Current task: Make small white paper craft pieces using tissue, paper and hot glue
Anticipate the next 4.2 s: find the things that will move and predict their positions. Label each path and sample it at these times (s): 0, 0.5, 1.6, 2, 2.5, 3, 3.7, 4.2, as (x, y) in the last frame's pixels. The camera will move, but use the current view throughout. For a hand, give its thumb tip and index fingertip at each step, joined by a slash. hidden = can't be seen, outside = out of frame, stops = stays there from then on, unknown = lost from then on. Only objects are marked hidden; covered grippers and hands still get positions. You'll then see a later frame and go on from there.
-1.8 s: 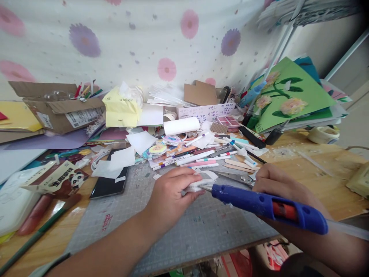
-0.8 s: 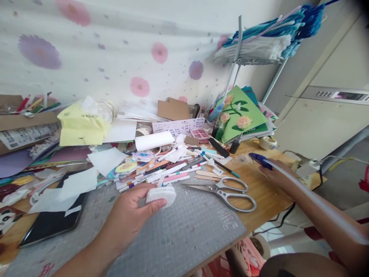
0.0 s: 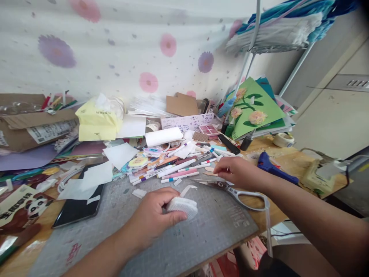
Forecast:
small white tissue pouch: (182, 207) (177, 198) (183, 208) (179, 202) (176, 204) (173, 204) (174, 206) (175, 207)
wooden craft stick: (210, 174) (209, 169) (185, 174) (210, 165) (202, 200) (194, 204) (192, 207) (191, 208)
long white tissue strip: (188, 189) (188, 189) (186, 197) (181, 185) (183, 202) (183, 203) (183, 202) (182, 198)
left hand: (188, 213)/(184, 212) (181, 203)/(182, 194) (185, 212)/(187, 202) (185, 211)/(185, 198) (186, 212)/(186, 202) (184, 210)/(188, 196) (187, 212)/(186, 198) (186, 213)/(185, 201)
right hand: (218, 174)/(213, 176) (217, 171)/(217, 175) (185, 190)/(190, 196) (212, 168)/(202, 153) (185, 196)/(185, 192) (182, 203)/(180, 196) (184, 203)/(177, 197) (184, 206)/(176, 195)

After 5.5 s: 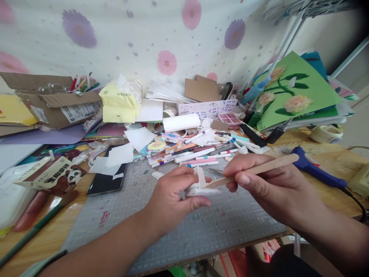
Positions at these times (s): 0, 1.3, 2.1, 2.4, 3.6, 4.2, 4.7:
small white tissue pouch: (202, 192) (190, 189) (212, 207) (208, 199) (201, 190) (195, 182) (193, 182)
wooden craft stick: (253, 171) (246, 168) (252, 160) (254, 158) (239, 165) (261, 165) (245, 166)
long white tissue strip: (201, 177) (186, 167) (216, 185) (222, 179) (208, 167) (197, 158) (195, 159)
left hand: (213, 203)/(211, 185) (192, 172)/(196, 175) (209, 202)/(215, 201) (209, 195)/(213, 193) (207, 191)/(201, 187) (202, 184)/(197, 172) (201, 183)/(198, 175)
right hand: (235, 178)/(227, 176) (234, 170)/(230, 169) (221, 193)/(225, 189) (227, 182)/(232, 178) (214, 183)/(212, 169) (248, 166)/(241, 165) (233, 164)/(231, 165)

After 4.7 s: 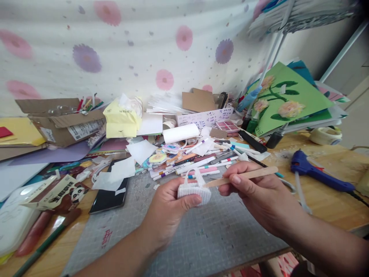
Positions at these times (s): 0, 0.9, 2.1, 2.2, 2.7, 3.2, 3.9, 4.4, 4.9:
small white tissue pouch: (194, 195) (188, 194) (204, 201) (204, 201) (202, 194) (208, 210) outside (220, 245) (207, 203)
wooden craft stick: (242, 177) (265, 173) (229, 169) (230, 168) (229, 170) (225, 185) (230, 210) stops
long white tissue strip: (194, 171) (188, 166) (212, 185) (215, 187) (202, 168) (196, 183) (225, 245) (211, 206) (192, 190)
left hand: (202, 196)/(198, 188) (192, 181)/(192, 181) (204, 200)/(205, 200) (204, 201)/(204, 201) (198, 188)/(198, 186) (212, 213)/(206, 201) outside (224, 260)/(210, 231) (210, 208)/(207, 198)
right hand: (230, 175)/(229, 176) (248, 168)/(244, 182) (215, 187)/(219, 188) (216, 192)/(222, 189) (212, 186)/(213, 180) (211, 207)/(220, 205) (218, 192)/(215, 197) (201, 180)/(201, 185) (229, 181)/(226, 182)

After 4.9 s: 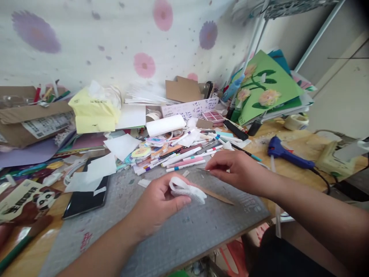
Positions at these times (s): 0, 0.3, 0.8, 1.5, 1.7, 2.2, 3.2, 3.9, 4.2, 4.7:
blue hot glue gun: (288, 155) (288, 155) (287, 144) (251, 180) (248, 182) (254, 188) (274, 158) (287, 158) stops
small white tissue pouch: (190, 193) (185, 184) (184, 180) (181, 181) (180, 184) (179, 184) (146, 159) (163, 165) stops
long white tissue strip: (175, 182) (164, 177) (163, 176) (161, 183) (161, 185) (158, 181) (119, 145) (142, 165) (142, 163) (146, 169)
short white tissue strip: (186, 174) (186, 174) (186, 174) (186, 174) (186, 174) (186, 174) (186, 174) (186, 174) (186, 176) (190, 163)
left hand: (193, 197)/(191, 188) (184, 185)/(181, 178) (183, 182)/(179, 176) (184, 186)/(179, 181) (185, 188)/(180, 182) (184, 189)/(180, 183) (146, 154)/(140, 151) (164, 167)/(157, 160) (164, 166)/(156, 159) (168, 169)/(162, 164)
right hand: (213, 169)/(209, 171) (298, 149)/(288, 144) (291, 153)/(279, 150) (242, 201)/(232, 191) (238, 202)/(228, 189) (237, 201)/(237, 204) (262, 152)/(257, 152) (199, 170)/(198, 174) (192, 174)/(185, 174) (191, 166)/(192, 168)

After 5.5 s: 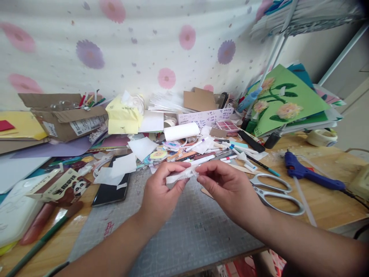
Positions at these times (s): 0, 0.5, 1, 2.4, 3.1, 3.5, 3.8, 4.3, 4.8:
small white tissue pouch: (184, 175) (187, 173) (187, 175) (191, 187) (184, 185) (191, 189) (193, 189) (208, 184) (225, 183)
wooden craft stick: (206, 192) (206, 192) (211, 197) (246, 176) (260, 162) (221, 181) (227, 179) (238, 176) (267, 213)
long white tissue strip: (172, 178) (171, 176) (166, 173) (173, 185) (165, 169) (175, 175) (177, 171) hidden hidden
short white tissue strip: (194, 172) (196, 175) (194, 175) (202, 189) hidden hidden hidden hidden hidden
short white tissue strip: (122, 185) (122, 185) (122, 185) (122, 185) (122, 185) (122, 185) (122, 185) (120, 194) (166, 194)
left hand: (188, 177)/(186, 172) (188, 176)/(186, 171) (187, 178)/(182, 171) (199, 192)/(201, 182) (188, 177)/(184, 174) (195, 182)/(192, 179) (188, 177)/(187, 168) (124, 195)/(126, 192) (167, 189)/(165, 190)
right hand: (199, 179)/(195, 175) (216, 172)/(210, 172) (226, 201)/(220, 205) (242, 179)/(247, 181) (256, 159)/(268, 160) (222, 176)/(218, 181) (198, 195)/(207, 198) (212, 191)/(223, 192) (235, 181)/(243, 184)

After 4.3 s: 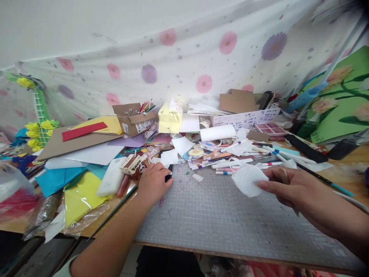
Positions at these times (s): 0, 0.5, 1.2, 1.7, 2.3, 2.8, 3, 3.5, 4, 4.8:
small white tissue pouch: (250, 180) (268, 182) (270, 175) (269, 186) (251, 174) (258, 186) (273, 206) (275, 211) (262, 196) (250, 177)
wooden craft stick: (285, 177) (329, 217) (315, 201) (305, 174) (302, 196) (335, 180) (335, 195) (332, 211) (303, 189) (283, 183)
long white tissue strip: hidden hidden hidden (247, 177) (245, 182) (243, 187) (242, 189) (242, 191) (238, 185) (232, 175)
short white tissue strip: (168, 177) (207, 183) (251, 192) (257, 198) (258, 193) (275, 173) (274, 184) (272, 196) (256, 188) hidden
left hand: (172, 178)/(173, 176) (210, 177)/(208, 178) (255, 187)/(255, 187) (250, 192)/(261, 198) (245, 179)/(247, 180) (251, 190)/(249, 177) (267, 213)/(259, 179) (267, 216)/(269, 195) (254, 195)/(260, 192) (240, 179)/(244, 174)
right hand: (254, 186)/(266, 190) (281, 180)/(291, 186) (278, 171)/(290, 179) (271, 170)/(271, 177) (262, 192)/(259, 191) (278, 176)/(281, 179) (284, 185)/(277, 187) (283, 199)/(272, 201) (291, 176)/(280, 171) outside

